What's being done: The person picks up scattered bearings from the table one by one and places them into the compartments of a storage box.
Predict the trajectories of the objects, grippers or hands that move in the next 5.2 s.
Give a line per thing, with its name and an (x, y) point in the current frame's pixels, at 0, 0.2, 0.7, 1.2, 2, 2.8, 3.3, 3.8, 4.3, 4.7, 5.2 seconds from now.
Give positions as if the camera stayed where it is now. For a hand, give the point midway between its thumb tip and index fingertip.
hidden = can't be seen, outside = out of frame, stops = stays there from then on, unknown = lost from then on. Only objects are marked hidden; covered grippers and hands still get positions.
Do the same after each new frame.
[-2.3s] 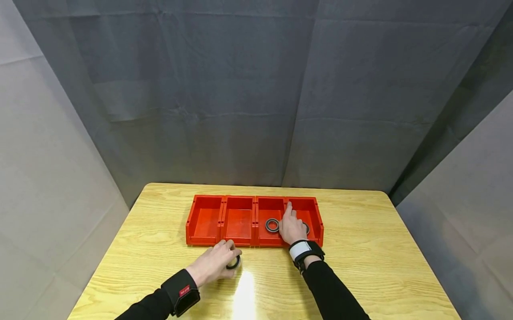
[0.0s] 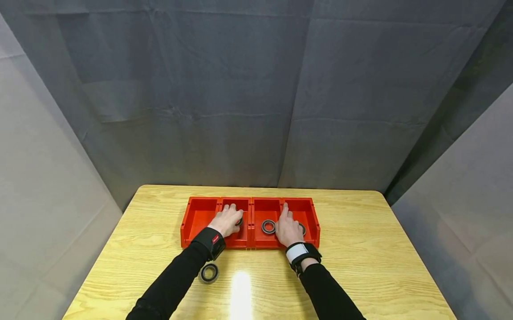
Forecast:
left hand: (242, 222) (242, 223) (243, 227) (243, 227) (244, 228) (247, 221) (243, 221) (236, 228) (226, 239) (222, 252) (219, 260)

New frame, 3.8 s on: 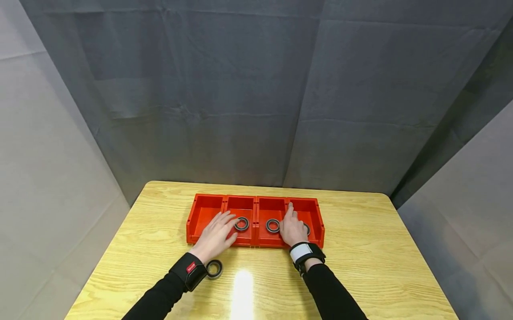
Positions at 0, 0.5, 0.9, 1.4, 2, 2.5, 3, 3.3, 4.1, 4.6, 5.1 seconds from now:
metal ball bearing with black seal: (213, 269) (213, 269) (213, 269) (213, 269) (215, 268) (215, 269) (215, 269) (215, 269) (215, 267) (212, 258) (207, 246)
left hand: (240, 226) (231, 236) (226, 249) (223, 257) (223, 264) (222, 267) (221, 269) (221, 269) (220, 268) (219, 257) (215, 246)

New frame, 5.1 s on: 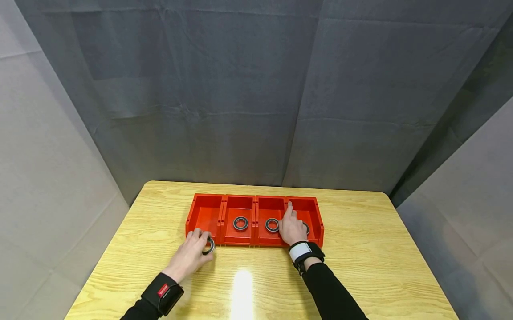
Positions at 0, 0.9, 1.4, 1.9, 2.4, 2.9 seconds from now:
metal ball bearing with black seal: (207, 246) (204, 223) (205, 219) (207, 218) (209, 218) (210, 221)
left hand: (214, 246) (210, 223) (211, 219) (213, 218) (215, 217) (216, 222)

